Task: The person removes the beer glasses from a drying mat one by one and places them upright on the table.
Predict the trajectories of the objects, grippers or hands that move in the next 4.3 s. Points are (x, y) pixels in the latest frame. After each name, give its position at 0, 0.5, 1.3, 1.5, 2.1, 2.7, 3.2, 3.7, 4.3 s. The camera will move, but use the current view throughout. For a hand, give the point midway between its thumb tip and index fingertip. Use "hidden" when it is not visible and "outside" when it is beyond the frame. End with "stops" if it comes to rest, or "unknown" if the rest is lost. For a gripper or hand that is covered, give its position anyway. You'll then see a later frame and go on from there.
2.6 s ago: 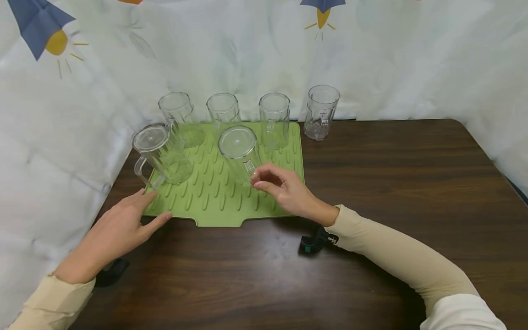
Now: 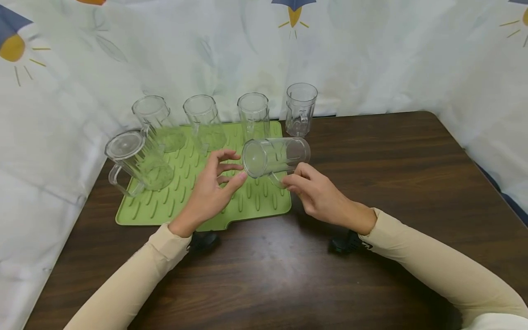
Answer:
clear glass beer mug: (276, 156) (281, 156) (283, 157) (284, 158) (286, 155) (287, 156) (285, 154) (283, 146) (282, 139)
left hand: (232, 162) (241, 156) (252, 159) (254, 162) (256, 162) (255, 163) (254, 161) (250, 152) (249, 146)
right hand: (277, 186) (284, 185) (286, 189) (286, 189) (287, 189) (287, 192) (283, 192) (301, 166) (319, 163)

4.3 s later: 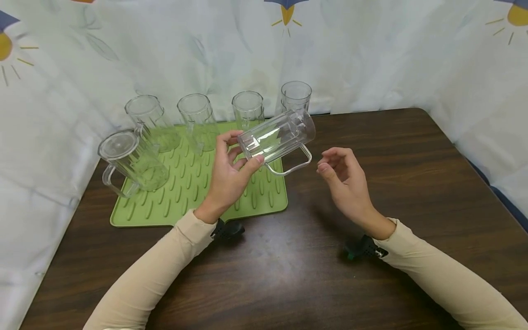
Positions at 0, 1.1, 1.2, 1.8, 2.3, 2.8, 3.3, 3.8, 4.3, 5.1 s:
clear glass beer mug: (277, 137) (289, 139) (289, 138) (290, 139) (294, 135) (295, 133) (297, 132) (304, 131) (310, 128) (319, 135)
left hand: (244, 144) (255, 146) (255, 146) (259, 147) (260, 147) (261, 147) (259, 146) (254, 148) (243, 154) (216, 176)
right hand: (314, 160) (306, 165) (306, 164) (306, 163) (313, 158) (317, 151) (320, 147) (328, 145) (334, 143) (335, 152)

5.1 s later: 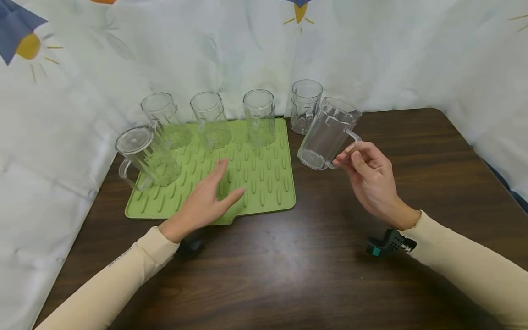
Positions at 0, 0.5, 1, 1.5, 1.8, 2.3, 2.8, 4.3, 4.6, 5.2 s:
clear glass beer mug: (329, 134) (335, 134) (342, 129) (349, 119) (353, 112) (352, 105) (344, 103) (331, 103) stops
left hand: (226, 173) (210, 188) (189, 200) (169, 208) (159, 210) (146, 211) (138, 206) (142, 201) stops
right hand: (345, 152) (349, 152) (351, 149) (356, 137) (360, 129) (357, 121) (348, 117) (334, 115) (334, 116) (333, 122)

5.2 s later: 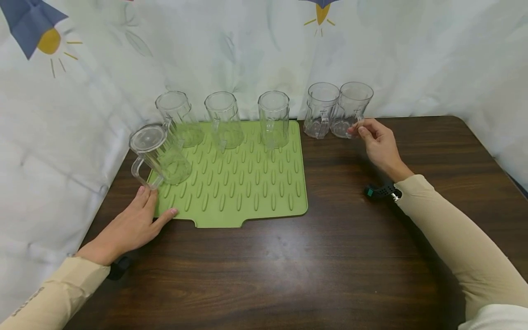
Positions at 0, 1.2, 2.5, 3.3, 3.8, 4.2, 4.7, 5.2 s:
right hand: (349, 126) (374, 102) (286, 121) (237, 143) (210, 145) (188, 151) (159, 158) (143, 166)

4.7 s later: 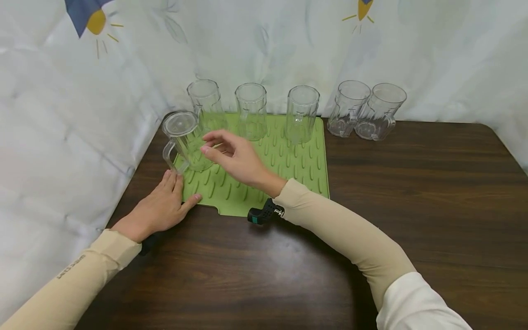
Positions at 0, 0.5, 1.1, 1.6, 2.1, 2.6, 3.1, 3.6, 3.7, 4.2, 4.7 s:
clear glass beer mug: (189, 141) (189, 141) (189, 141) (189, 141) (189, 141) (189, 141) (191, 140) (190, 137) (192, 134) (196, 135) (207, 138)
right hand: (192, 144) (176, 151) (172, 154) (162, 159) (157, 164) (158, 163) (167, 160) (179, 154) (181, 154) (194, 155) (208, 157)

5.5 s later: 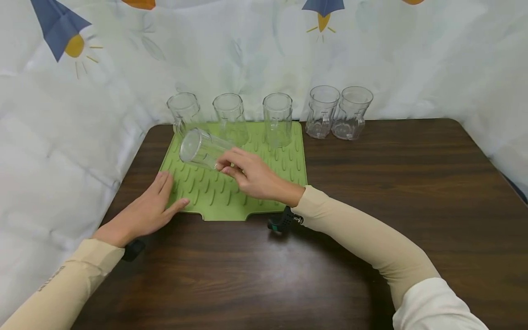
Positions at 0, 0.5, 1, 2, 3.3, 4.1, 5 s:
clear glass beer mug: (208, 150) (225, 151) (243, 151) (261, 149) (276, 151) (280, 151) (282, 144)
left hand: (169, 187) (179, 171) (191, 156) (221, 150) (244, 156) (248, 157) (248, 150)
right hand: (210, 171) (222, 171) (237, 174) (265, 174) (276, 181) (285, 174) (305, 164)

